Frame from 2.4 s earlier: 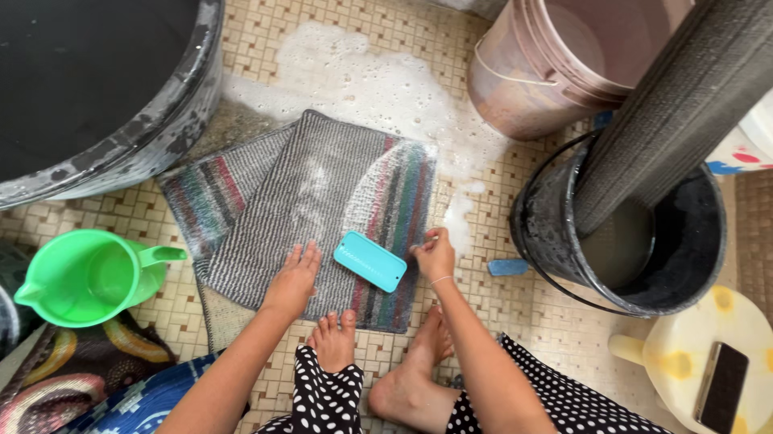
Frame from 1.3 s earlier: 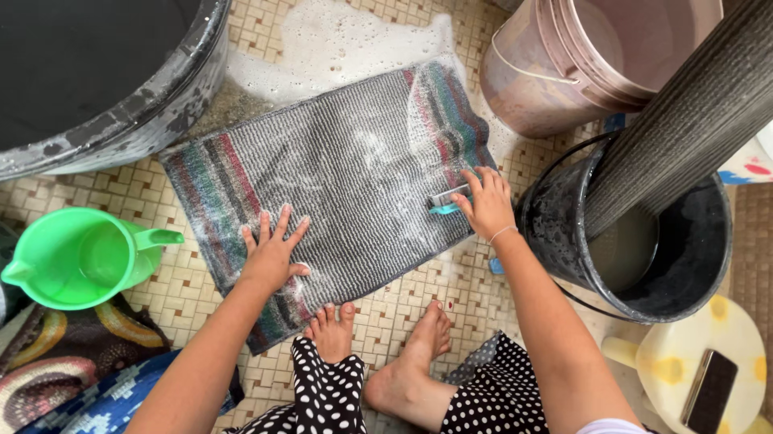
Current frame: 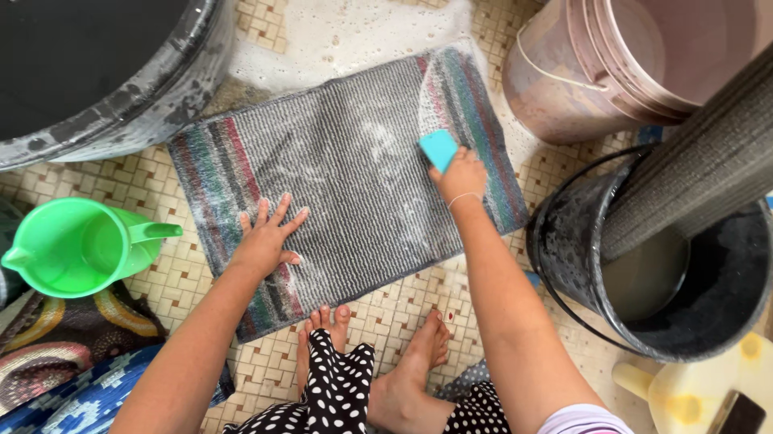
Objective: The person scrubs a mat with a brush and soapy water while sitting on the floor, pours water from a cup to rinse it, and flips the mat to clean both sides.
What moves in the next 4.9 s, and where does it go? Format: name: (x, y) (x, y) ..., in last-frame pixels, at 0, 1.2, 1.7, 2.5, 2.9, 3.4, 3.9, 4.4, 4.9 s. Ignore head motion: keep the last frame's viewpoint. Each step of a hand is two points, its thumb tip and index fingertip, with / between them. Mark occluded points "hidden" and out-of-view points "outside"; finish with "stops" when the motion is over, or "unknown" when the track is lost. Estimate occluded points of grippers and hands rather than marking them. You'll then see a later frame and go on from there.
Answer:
turquoise scrub brush: (443, 156) (392, 220) (314, 253) (286, 289) (433, 217) (489, 224) (360, 226) (277, 254) (394, 208)
left hand: (297, 265)/(308, 212) (283, 291)/(278, 241) (266, 319)/(248, 259) (251, 304)/(246, 262) (252, 303)/(249, 261) (251, 301)/(247, 261) (247, 302)/(243, 260) stops
right hand: (433, 170)/(465, 151) (383, 243)/(416, 204) (307, 286)/(336, 243) (318, 298)/(329, 274) (401, 239)/(440, 220) (457, 233)/(502, 221) (360, 260)/(374, 236) (286, 287)/(311, 238) (371, 237)/(407, 217)

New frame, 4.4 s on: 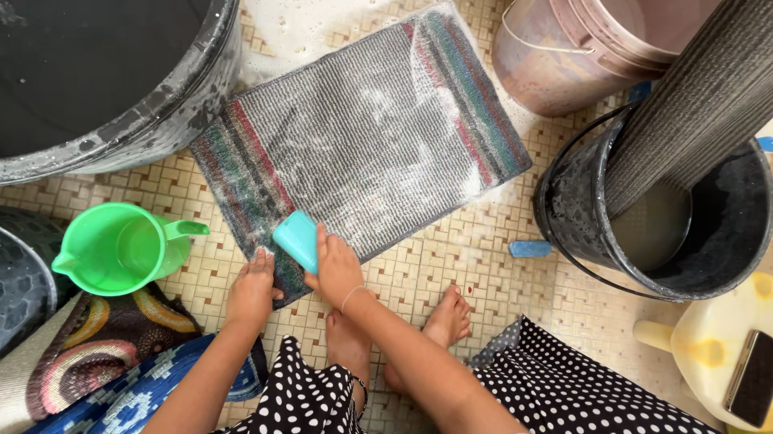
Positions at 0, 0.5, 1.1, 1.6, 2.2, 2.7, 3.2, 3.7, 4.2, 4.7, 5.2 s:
gray striped mat: (360, 152) (360, 152) (360, 152) (377, 146) (396, 147) (398, 134) stops
turquoise scrub brush: (302, 244) (406, 191) (316, 257) (323, 257) (315, 239) (415, 248) (282, 182) (320, 196) (403, 246) (360, 211) (286, 180)
left hand: (275, 294)/(268, 255) (276, 294)/(270, 257) (282, 293)/(275, 251) (310, 275)/(342, 242) (325, 257)/(303, 217) (420, 273)/(410, 223) (302, 206)/(260, 167) (336, 222)/(311, 189) (403, 272)/(394, 221) (373, 235)/(349, 196) (304, 199)/(269, 159)
right hand: (313, 272)/(332, 224) (388, 219)/(419, 197) (391, 251)/(400, 245) (387, 234)/(392, 241) (476, 189)/(487, 176) (438, 264)/(436, 239) (444, 274)/(436, 243) (448, 275)/(437, 244) (443, 270)/(438, 249) stops

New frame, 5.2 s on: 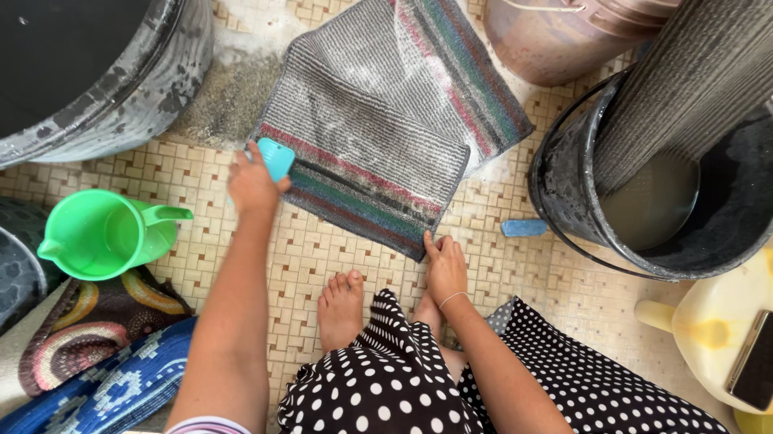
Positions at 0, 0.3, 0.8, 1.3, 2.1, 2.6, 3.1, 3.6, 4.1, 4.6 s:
turquoise scrub brush: (271, 163) (414, 241) (308, 174) (245, 164) (263, 171) (291, 185) (387, 264) (310, 183) (248, 159) (397, 249)
left hand: (288, 181)/(248, 141) (407, 260)/(391, 207) (323, 195)/(286, 155) (264, 188)/(224, 151) (279, 196)/(243, 153) (294, 208)/(276, 178) (385, 279)/(392, 235) (319, 207)/(286, 162) (270, 186)/(234, 148) (390, 269)/(397, 223)

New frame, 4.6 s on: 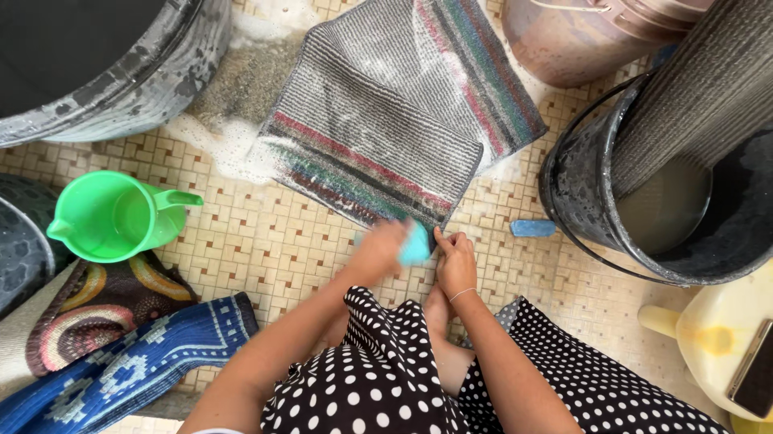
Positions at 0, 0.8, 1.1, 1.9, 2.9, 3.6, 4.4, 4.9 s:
gray striped mat: (394, 104) (400, 106) (392, 109) (426, 129) stops
turquoise scrub brush: (407, 245) (351, 192) (268, 183) (355, 244) (365, 229) (324, 185) (357, 205) (354, 169)
left hand: (398, 265)/(408, 219) (358, 219)/(336, 165) (289, 201)/(246, 161) (353, 267)/(355, 218) (359, 259)/(357, 211) (330, 210)/(314, 160) (352, 230)/(351, 178) (355, 196)/(341, 145)
right hand: (445, 252)/(434, 230) (396, 245)/(399, 222) (377, 231)/(369, 208) (408, 265)/(403, 251) (409, 262)/(405, 252) (405, 260)/(399, 246) (403, 260)/(396, 242) (398, 262)/(396, 251)

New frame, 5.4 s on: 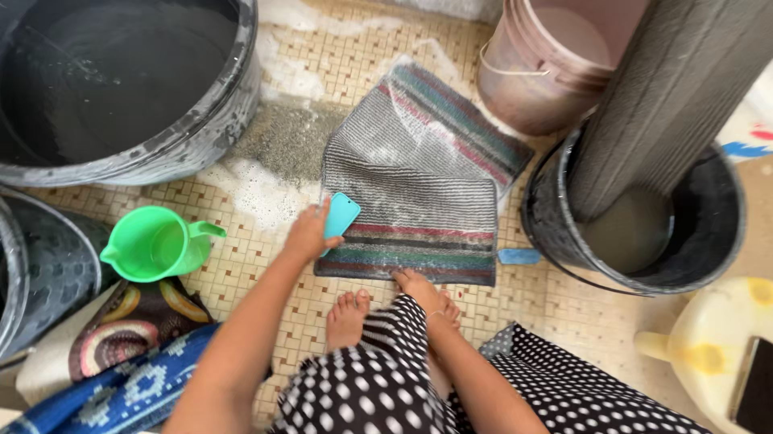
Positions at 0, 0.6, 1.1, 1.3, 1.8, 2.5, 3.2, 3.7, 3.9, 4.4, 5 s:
green plastic jug: (156, 242) (156, 242) (184, 242) (170, 228) (184, 233) (296, 239) (400, 188) (264, 236) (255, 219) (226, 233) (226, 233)
left hand: (339, 240)/(326, 196) (257, 154)/(240, 115) (227, 217)/(202, 191) (204, 239)/(181, 222) (204, 252)/(205, 249) (280, 256)/(308, 240) (386, 216)/(420, 204) (256, 248)/(280, 230) (262, 241)/(263, 227) (343, 273)/(351, 260) (375, 266)/(367, 243)
right hand: (400, 288)/(394, 273) (415, 190)/(402, 187) (411, 152)/(417, 110) (413, 196)/(421, 166) (377, 195)/(375, 162) (358, 165)/(350, 171) (474, 102)/(478, 121) (444, 163)/(445, 171) (414, 191)/(415, 176) (501, 159)/(520, 163) (492, 110)/(502, 116)

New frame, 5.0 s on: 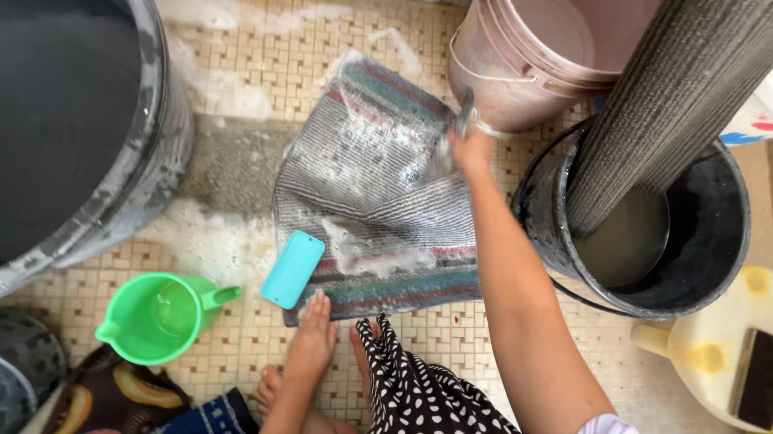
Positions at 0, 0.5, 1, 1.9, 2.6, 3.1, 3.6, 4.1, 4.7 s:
gray striped mat: (380, 197) (373, 175) (346, 174) stops
turquoise scrub brush: (292, 270) (292, 270) (292, 270) (346, 232) (425, 214) (389, 214) (317, 181) (287, 177) (281, 198)
left hand: (336, 324)/(325, 299) (324, 321)/(311, 296) (321, 327)/(302, 300) (291, 347)/(267, 323) (282, 345)/(270, 322) (286, 352)/(275, 328) (294, 361)/(277, 331) (291, 362)/(277, 333) (284, 356)/(275, 331)
right hand: (450, 132)/(461, 136) (435, 32)/(433, 27) (305, 256)/(269, 237) (344, 254)/(349, 226) (412, 231)/(417, 199) (372, 232)/(387, 201) (318, 204)/(319, 174) (288, 205)/(281, 177) (289, 212)/(281, 189)

